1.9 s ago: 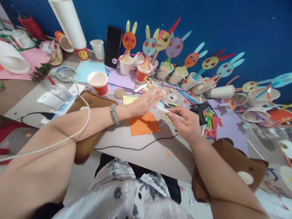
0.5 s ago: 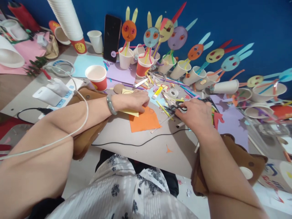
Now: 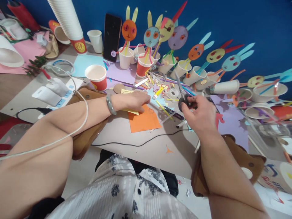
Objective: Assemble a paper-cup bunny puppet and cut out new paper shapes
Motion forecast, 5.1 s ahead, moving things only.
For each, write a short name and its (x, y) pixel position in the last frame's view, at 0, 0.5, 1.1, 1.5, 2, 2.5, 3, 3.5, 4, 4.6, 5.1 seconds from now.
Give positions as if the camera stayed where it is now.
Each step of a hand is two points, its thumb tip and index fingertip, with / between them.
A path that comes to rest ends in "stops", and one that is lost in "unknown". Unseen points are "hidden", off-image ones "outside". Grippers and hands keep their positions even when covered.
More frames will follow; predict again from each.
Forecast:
orange paper sheet: (145, 120) (145, 120) (149, 119) (166, 102) (172, 93) (160, 110) (154, 117) (159, 105) (159, 102) (158, 104) (157, 105)
black-handled scissors: (182, 97) (163, 108) (163, 109) (201, 93) (210, 92) (212, 93) (190, 100) (192, 98) (178, 107) stops
left hand: (141, 110)/(145, 106) (141, 111)/(144, 107) (148, 107)/(150, 104) (164, 100)/(160, 97) (160, 95)/(160, 94) (156, 99)/(159, 99) (161, 107)/(161, 107) (169, 93)/(161, 91) (169, 90)/(159, 88) (167, 91)/(159, 90) (165, 92)/(158, 92)
right hand: (179, 103)/(183, 103) (154, 116)/(166, 115) (159, 115)/(168, 113) (179, 101)/(192, 102) (184, 99)/(195, 102) (188, 95)/(192, 101) (169, 107)/(172, 108) (172, 109)/(176, 105) (169, 117)/(169, 115) (170, 113)/(168, 116) (168, 112)/(165, 115)

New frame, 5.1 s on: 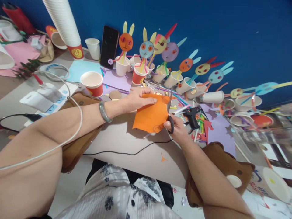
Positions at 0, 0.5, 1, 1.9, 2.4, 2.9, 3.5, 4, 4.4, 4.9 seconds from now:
orange paper sheet: (151, 113) (151, 114) (151, 114) (150, 112) (149, 109) (148, 107) (147, 107) (144, 128) (164, 105) (165, 100)
black-handled scissors: (169, 114) (169, 114) (169, 114) (169, 112) (168, 113) (168, 112) (167, 112) (166, 113) (189, 104) (187, 109)
left hand: (159, 101)/(152, 100) (158, 101)/(153, 101) (159, 101)/(153, 101) (157, 99)/(153, 99) (156, 98)/(153, 96) (154, 96)/(155, 94) (151, 97)/(153, 96) (152, 126)/(154, 122) (158, 105)/(158, 100) (163, 126)/(153, 130)
right hand: (162, 121)/(159, 122) (162, 120)/(159, 122) (164, 121)/(159, 122) (162, 119)/(164, 123) (159, 120)/(163, 123) (160, 121)/(164, 123) (159, 121)/(166, 124) (153, 125)/(160, 126) (171, 107)/(177, 112) (169, 111)/(172, 114)

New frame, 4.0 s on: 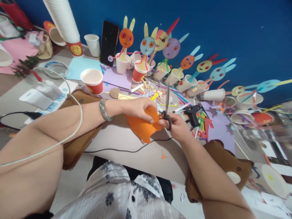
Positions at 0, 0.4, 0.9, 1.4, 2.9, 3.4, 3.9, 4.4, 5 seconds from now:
orange paper sheet: (144, 125) (165, 103) (166, 98) (180, 96) (159, 81) (160, 81) (160, 80) (161, 78) (161, 77)
black-handled scissors: (167, 111) (190, 101) (188, 107) (179, 116) (162, 112) stops
left hand: (152, 123)/(154, 119) (159, 103)/(159, 98) (164, 124)/(154, 127) (165, 114)/(161, 114) (168, 97)/(158, 102) (169, 99)/(158, 103) (167, 100)/(159, 104) (168, 100)/(160, 104) (165, 100)/(160, 104)
right hand: (154, 122)/(160, 124) (172, 105)/(178, 110) (170, 108)/(173, 112) (167, 110)/(170, 114) (153, 122)/(152, 125) (153, 122)/(152, 125) (154, 121)/(152, 125) (156, 122)/(152, 125) (157, 123)/(154, 126)

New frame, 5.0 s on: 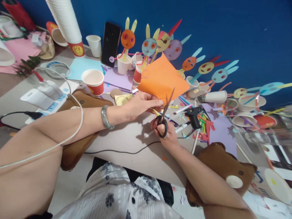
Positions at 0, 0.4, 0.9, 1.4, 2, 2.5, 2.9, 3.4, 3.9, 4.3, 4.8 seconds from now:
orange paper sheet: (162, 78) (164, 77) (165, 77) (166, 76) (166, 78) (167, 79) (169, 81) (168, 84) (168, 85) (169, 87) (171, 88)
left hand: (166, 101)/(161, 105) (167, 101)/(161, 104) (167, 101)/(161, 104) (164, 100)/(161, 103) (163, 99)/(157, 102) (162, 99)/(157, 101) (161, 98)/(157, 101) (163, 98)/(158, 101) (162, 99)/(157, 102) (161, 99)/(156, 102) (159, 99)/(155, 100)
right hand: (158, 124)/(155, 128) (159, 125)/(156, 129) (160, 125)/(158, 130) stops

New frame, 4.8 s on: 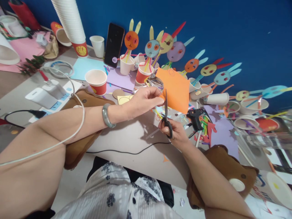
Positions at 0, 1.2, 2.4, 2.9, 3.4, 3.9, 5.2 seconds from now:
orange paper sheet: (174, 89) (177, 103) (184, 98) (186, 96) (190, 115) stops
black-handled scissors: (166, 114) (167, 117) (170, 118) (169, 118) (178, 112) (190, 108) (180, 114)
small orange paper cutout: hidden hidden (164, 98) (164, 98) (163, 95) (162, 95) (161, 119)
left hand: (162, 100)/(158, 102) (162, 103)/(157, 104) (164, 102)/(157, 102) (163, 101)/(157, 101) (162, 99)/(157, 100) (159, 98)/(157, 99) (158, 122)/(156, 122)
right hand: (160, 128)/(162, 131) (164, 130)/(164, 132) (167, 129)/(167, 132) (167, 130)/(167, 133) (171, 118)/(172, 128) (177, 110)/(183, 115) (159, 121)/(169, 124)

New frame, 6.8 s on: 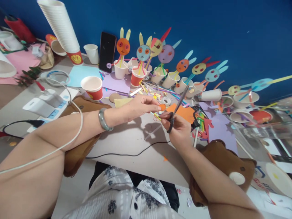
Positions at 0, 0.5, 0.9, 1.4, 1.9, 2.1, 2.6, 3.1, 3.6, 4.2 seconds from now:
black-handled scissors: (175, 112) (175, 112) (173, 114) (163, 117) stops
small orange paper cutout: (162, 108) (162, 118) (161, 109) (161, 105) stops
left hand: (162, 107)/(158, 108) (159, 120)/(156, 121) (164, 111)/(157, 113) (163, 107)/(155, 108) (161, 107)/(155, 108) (161, 107)/(155, 108) (161, 107)/(155, 108) (161, 107)/(154, 108) (161, 107)/(153, 108) (160, 107)/(151, 107)
right hand: (159, 118)/(163, 120) (159, 121)/(163, 121) (161, 124)/(161, 123) (157, 132)/(155, 129) (157, 132)/(156, 131) (157, 132)/(156, 131) (157, 131)/(157, 131) stops

